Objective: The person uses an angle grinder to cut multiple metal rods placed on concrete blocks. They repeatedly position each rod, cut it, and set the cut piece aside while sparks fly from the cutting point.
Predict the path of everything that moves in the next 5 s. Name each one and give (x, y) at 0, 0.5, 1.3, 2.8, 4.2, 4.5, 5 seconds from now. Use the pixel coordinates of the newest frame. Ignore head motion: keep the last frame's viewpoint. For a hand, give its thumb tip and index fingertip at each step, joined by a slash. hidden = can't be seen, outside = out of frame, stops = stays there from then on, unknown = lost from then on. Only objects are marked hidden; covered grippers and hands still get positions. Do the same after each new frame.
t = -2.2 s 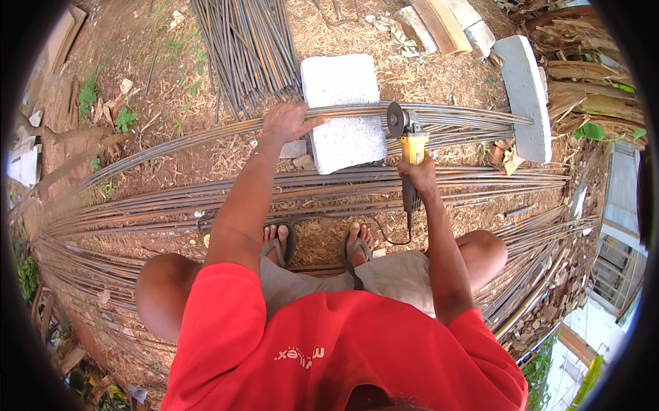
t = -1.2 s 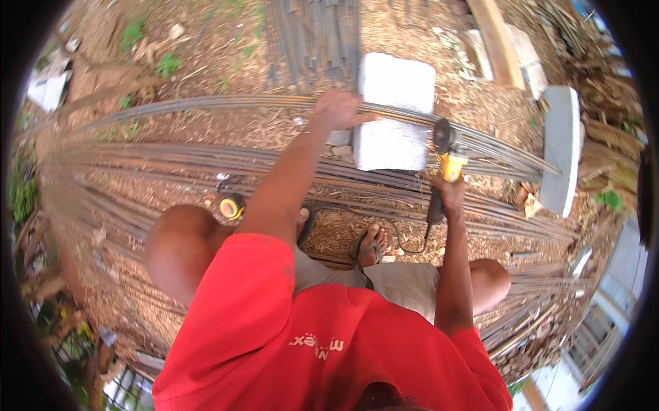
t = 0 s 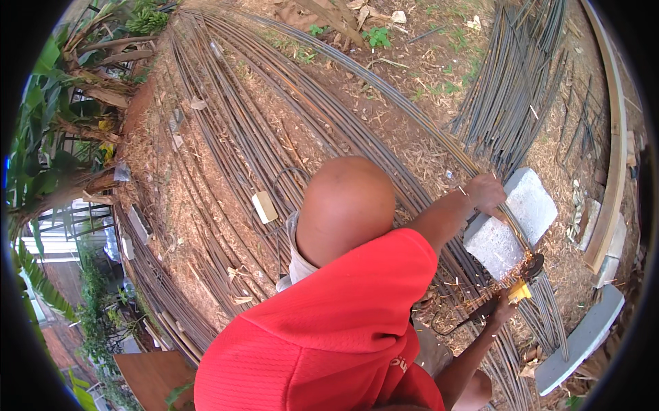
bundle of long metal rods: (476, 174) (480, 179) (487, 191) (486, 190) (491, 202) stops

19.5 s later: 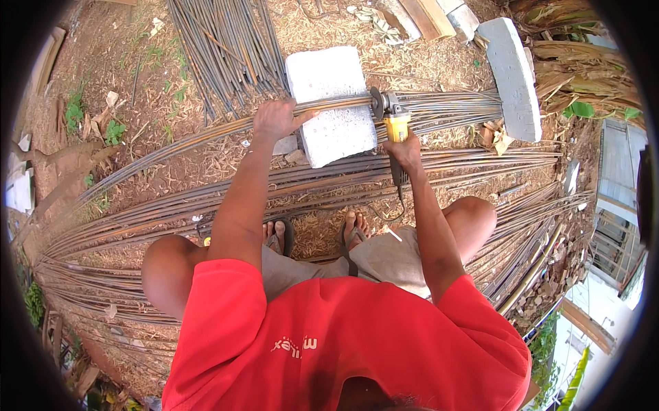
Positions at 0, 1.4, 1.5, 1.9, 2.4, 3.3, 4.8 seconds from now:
yellow angle grinder: (396, 127) (524, 175) (524, 179) (529, 191) (529, 185) (530, 203) (536, 224)
bundle of long metal rods: (295, 110) (247, 119) (231, 122) (264, 108) (351, 92) (356, 86) (344, 93)
left hand: (318, 117)/(287, 114) (268, 124)/(239, 130) (253, 126)/(223, 136) (282, 112)/(251, 119) (428, 93)/(397, 83) (379, 87)/(362, 87) (422, 88)/(403, 81)
right hand: (384, 142)/(392, 134) (522, 165)/(516, 162) (524, 172)/(519, 169) (529, 183)/(522, 180) (531, 177)/(525, 172) (532, 194)/(525, 187) (540, 218)/(534, 212)

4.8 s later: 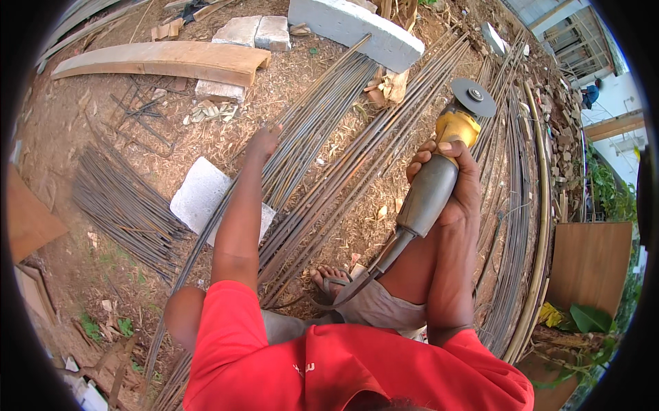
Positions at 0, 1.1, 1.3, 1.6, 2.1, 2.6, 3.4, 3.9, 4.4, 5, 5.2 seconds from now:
yellow angle grinder: (447, 154) (286, 171) (287, 173) (286, 174) (284, 176) (284, 177) stops
bundle of long metal rods: (234, 187) (204, 237) stops
left hand: (280, 125)/(267, 132) (218, 230)/(207, 241) (218, 230)/(210, 239) (219, 230)/(209, 239) (218, 230)/(210, 240) (219, 231)/(209, 239) (217, 229)/(207, 241) stops
right hand: (443, 145)/(434, 144) (289, 195)/(288, 178) (292, 196)/(294, 177) (288, 196)/(293, 178) (286, 196)/(290, 179) (285, 198)/(292, 174) stops

